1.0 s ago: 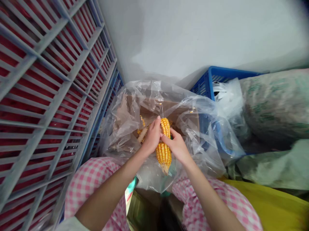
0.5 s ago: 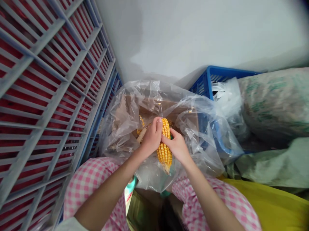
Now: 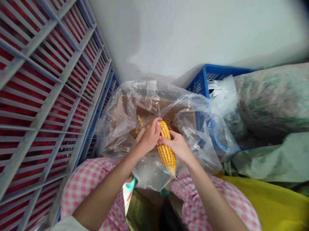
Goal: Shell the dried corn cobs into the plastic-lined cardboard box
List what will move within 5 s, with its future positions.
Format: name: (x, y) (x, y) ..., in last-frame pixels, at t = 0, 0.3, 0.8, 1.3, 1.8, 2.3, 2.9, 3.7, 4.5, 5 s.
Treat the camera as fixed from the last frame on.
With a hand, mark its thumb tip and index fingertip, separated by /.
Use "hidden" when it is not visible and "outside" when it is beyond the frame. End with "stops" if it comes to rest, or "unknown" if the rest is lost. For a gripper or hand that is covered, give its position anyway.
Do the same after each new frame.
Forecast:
yellow dried corn cob: (167, 148) (170, 150) (171, 150) (169, 147) (166, 132) (163, 129) (164, 134) (163, 136) (165, 136) (163, 131)
small green-handled screwdriver: hidden hidden hidden hidden hidden (185, 130) (175, 127) (180, 129) (185, 134) (188, 130)
left hand: (158, 123)/(162, 120) (160, 126)/(163, 123) (162, 128)/(165, 122) (161, 129)/(160, 117) (176, 136)/(169, 128) (171, 133)/(163, 125) (170, 137)/(166, 129) (170, 142)/(164, 131) (169, 142)/(164, 131) (172, 134)/(168, 128)
right hand: (159, 138)/(160, 137) (162, 140)/(162, 139) (162, 141)/(162, 140) (165, 132)/(164, 133) (188, 118)/(179, 122) (180, 126)/(178, 132) (175, 126)/(174, 133) (177, 127)/(177, 133) (182, 131)/(181, 137) (183, 128)/(183, 135)

